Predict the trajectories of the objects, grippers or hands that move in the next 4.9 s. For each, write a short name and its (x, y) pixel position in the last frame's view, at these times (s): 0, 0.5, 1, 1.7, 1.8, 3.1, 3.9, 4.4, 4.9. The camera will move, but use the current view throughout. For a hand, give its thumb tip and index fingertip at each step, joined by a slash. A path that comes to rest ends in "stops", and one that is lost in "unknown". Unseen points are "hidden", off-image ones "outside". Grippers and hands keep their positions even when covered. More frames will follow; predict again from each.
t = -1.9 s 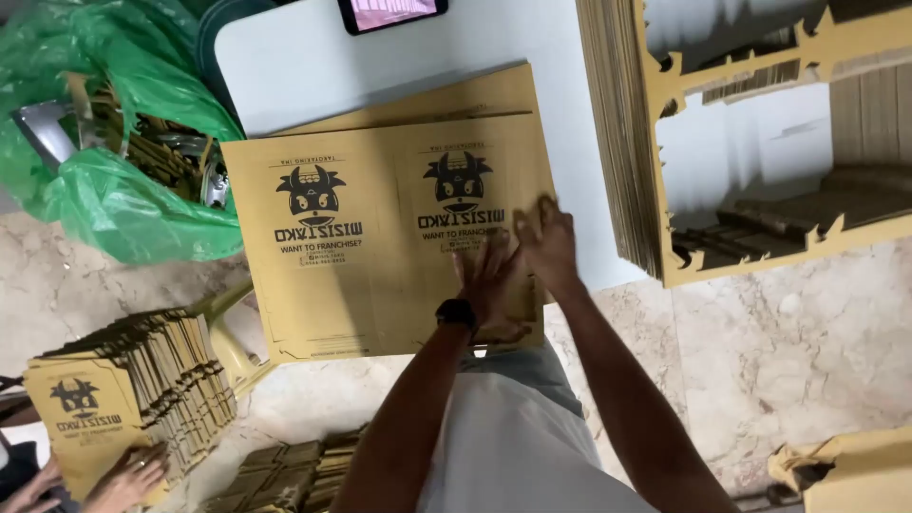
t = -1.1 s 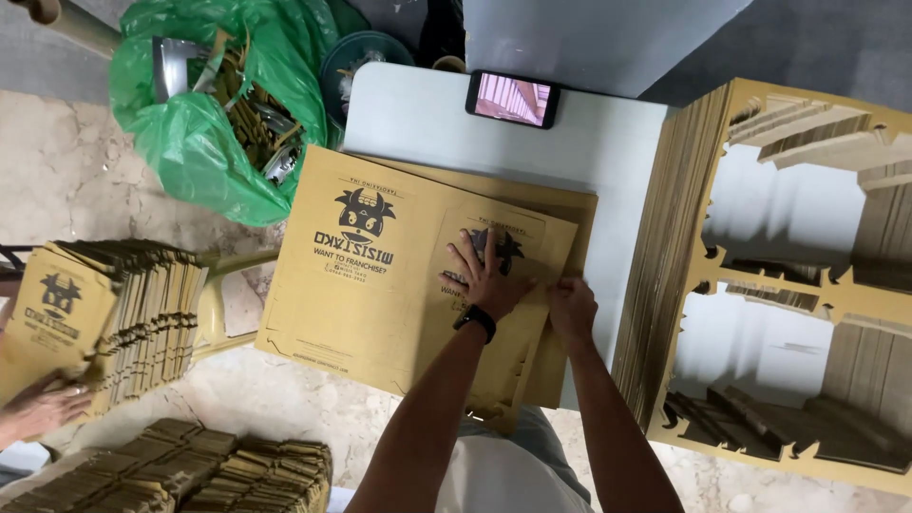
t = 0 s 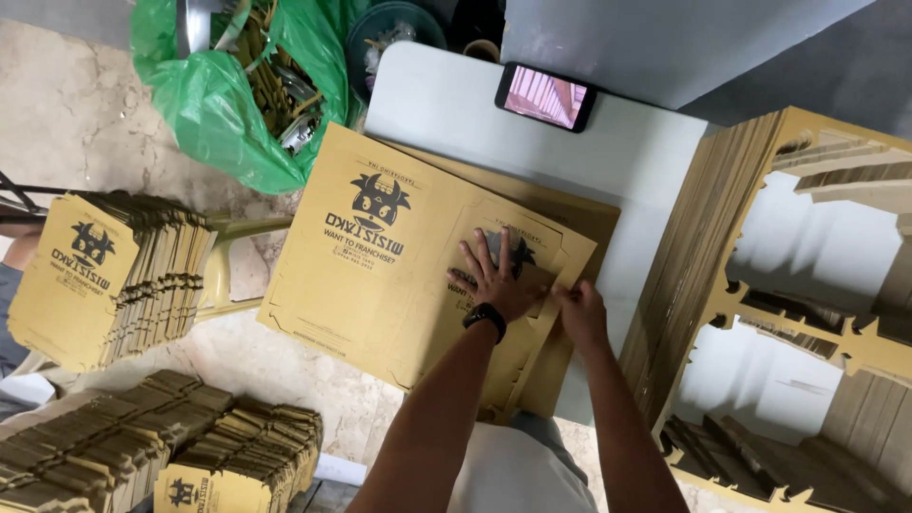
bunch of printed die-cut cardboard sheets: (423, 268) (418, 268) (421, 267) (416, 263) (416, 260) (419, 270) (419, 271) (397, 269) (411, 280)
bunch of printed cardboard box cutouts: (487, 304) (481, 303) (481, 307) (486, 304) (485, 304) (485, 310) (456, 298) stops
left hand: (536, 294)/(505, 226) (533, 292)/(504, 227) (517, 320)/(514, 249) (521, 337)/(518, 260) (521, 340)/(518, 260) (503, 288)/(524, 267) (492, 213)/(482, 185) (477, 215)/(477, 199) (478, 217)/(481, 194)
right hand: (550, 283)/(561, 295) (554, 269)/(562, 280) (554, 280)/(553, 276) (549, 281)/(544, 315) (545, 282)/(541, 315) (568, 282)/(548, 298) (518, 302)/(515, 302) (437, 306)/(442, 323) (546, 306)/(579, 305)

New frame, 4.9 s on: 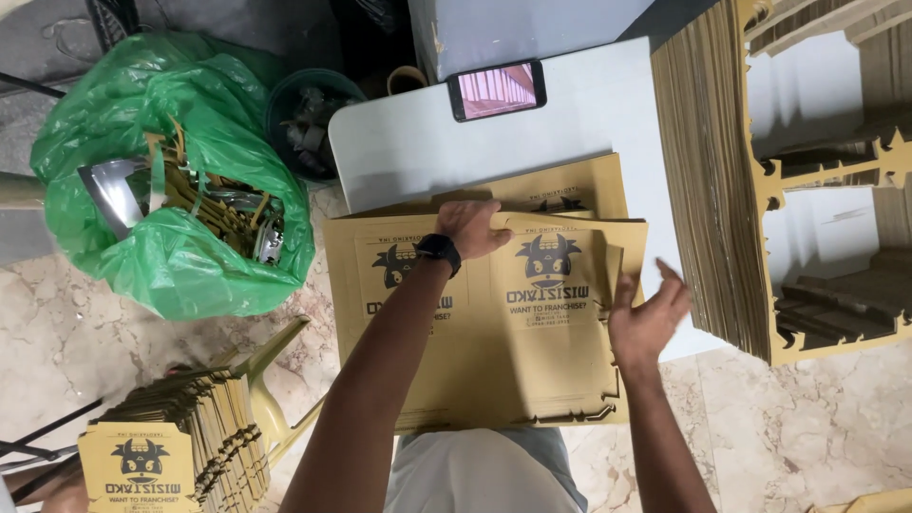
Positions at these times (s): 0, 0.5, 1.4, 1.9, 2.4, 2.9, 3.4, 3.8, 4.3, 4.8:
bunch of printed die-cut cardboard sheets: (482, 322) (478, 314) (475, 301) (474, 316) (479, 324) (476, 341) (465, 318) (473, 363) (468, 309) (482, 305)
bunch of printed cardboard box cutouts: (553, 319) (549, 307) (552, 285) (554, 276) (554, 293) (558, 291) (555, 291) (556, 298) stops
left hand: (510, 233)/(497, 210) (505, 235)/(492, 222) (498, 302)/(494, 296) (469, 330)/(475, 318) (504, 314)/(496, 327) (496, 352)/(487, 353) (483, 318)/(478, 326) (487, 356)/(490, 370) (489, 255)/(498, 236) (482, 437)/(483, 452)
right hand: (628, 278)/(658, 261) (514, 229)/(514, 265) (499, 309)/(522, 330) (501, 300)/(525, 325) (508, 333)/(523, 352) (496, 337)/(524, 348) (519, 308)/(520, 322) (514, 353)/(518, 367) (501, 372)/(522, 375) (498, 383)/(524, 382)

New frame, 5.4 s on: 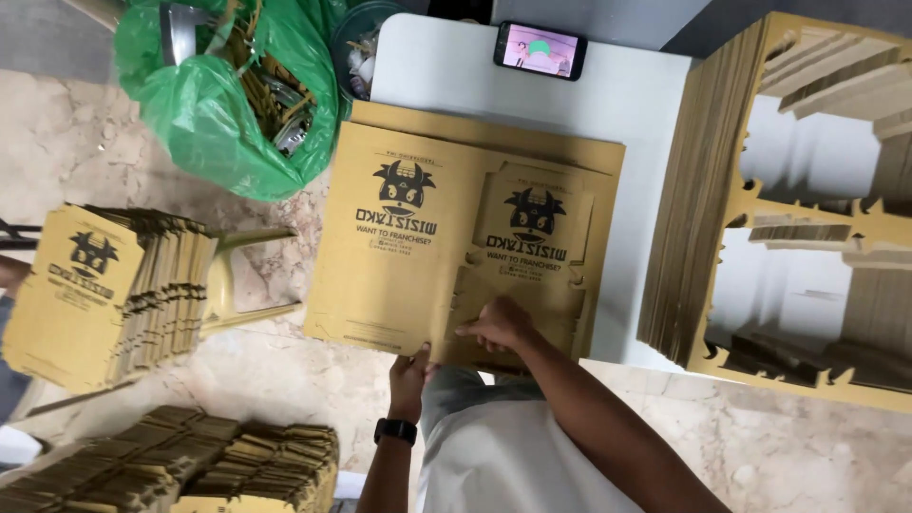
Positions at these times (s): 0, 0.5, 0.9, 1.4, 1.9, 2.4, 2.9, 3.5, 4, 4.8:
bunch of printed die-cut cardboard sheets: (459, 249) (452, 240) (455, 236) (452, 235) (453, 239) (456, 237) (457, 235) (461, 239) (464, 257) (483, 258)
bunch of printed cardboard box cutouts: (524, 266) (535, 258) (537, 251) (532, 256) (524, 260) (528, 261) (524, 267) (528, 268) (528, 279) (539, 292)
left hand: (426, 341)/(423, 341) (418, 326)/(415, 323) (421, 332)/(409, 322) (415, 331)/(409, 324) (464, 350)/(456, 357) (453, 359)/(442, 356) (440, 336)/(435, 343) (426, 320)/(431, 331) (466, 373)/(453, 377) (525, 336)/(506, 342)
right hand: (452, 329)/(480, 342) (451, 331)/(477, 343) (459, 331)/(469, 341) (453, 325)/(464, 339) (442, 351)/(473, 355) (442, 348)/(473, 357) (457, 325)/(466, 338) (490, 331)/(506, 340) (562, 370)/(572, 376) (545, 360)/(533, 363)

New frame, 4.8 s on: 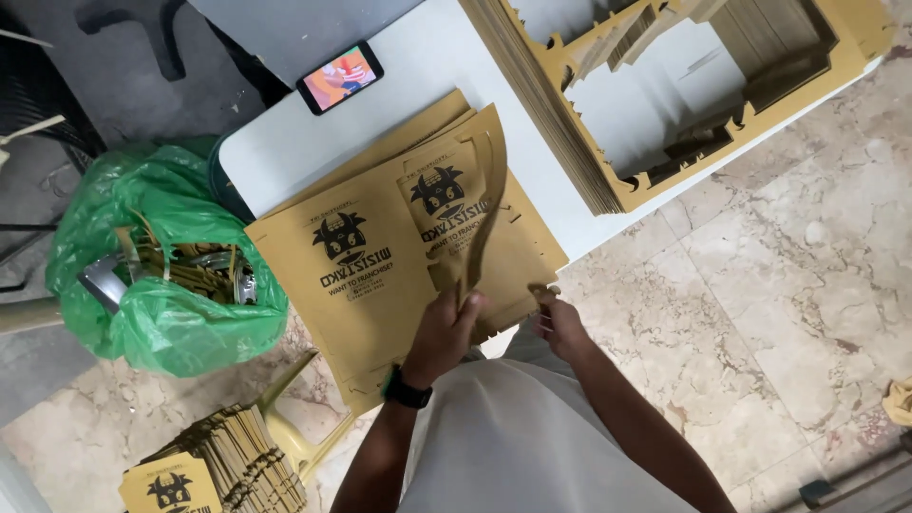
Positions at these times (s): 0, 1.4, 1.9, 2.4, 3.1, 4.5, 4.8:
bunch of printed die-cut cardboard sheets: (403, 264) hidden (418, 247) stops
bunch of printed cardboard box cutouts: (492, 245) outside outside outside stops
stack of hollow cardboard offcut frames: (648, 21) (648, 21) (648, 21) (648, 21) (651, 3) (646, 13) outside
right hand: (534, 291)/(533, 300) outside (911, 14)/outside unknown

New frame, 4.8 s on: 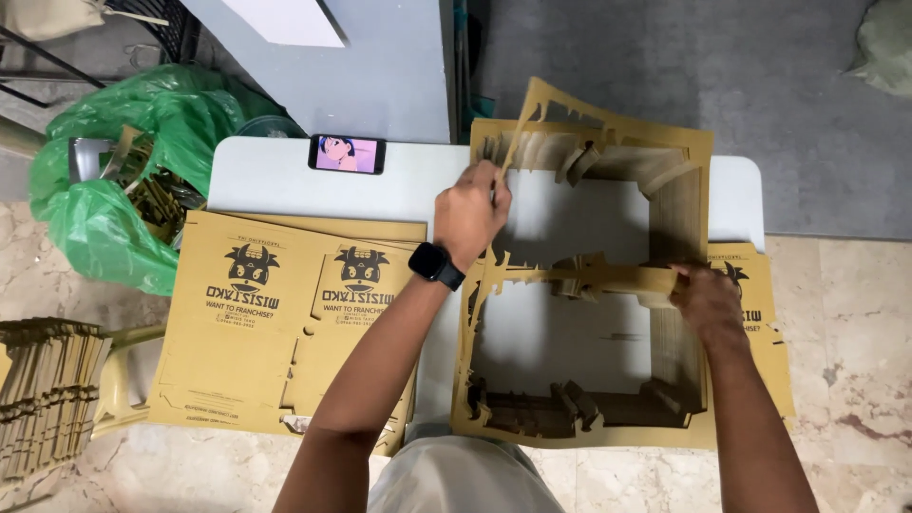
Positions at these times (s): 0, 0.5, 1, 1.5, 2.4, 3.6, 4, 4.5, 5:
left hand: (496, 187)/(491, 181) (502, 285)/(500, 270) (508, 285)/(497, 274) (477, 389)/(455, 373) (469, 388)/(433, 351) (458, 401)/(452, 377) (466, 402)/(460, 399) (473, 418)/(460, 368) (467, 437)/(467, 399)

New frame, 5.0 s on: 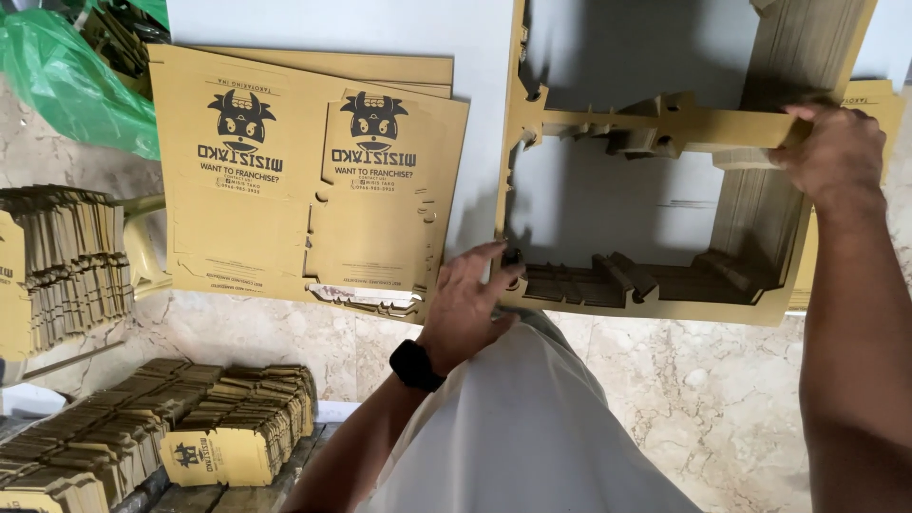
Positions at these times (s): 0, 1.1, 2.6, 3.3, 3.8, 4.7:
left hand: (510, 309)/(512, 270) (504, 280)/(500, 259) (504, 267)/(493, 256) (516, 267)/(515, 271) (528, 261)/(536, 258) (513, 272)/(504, 283)

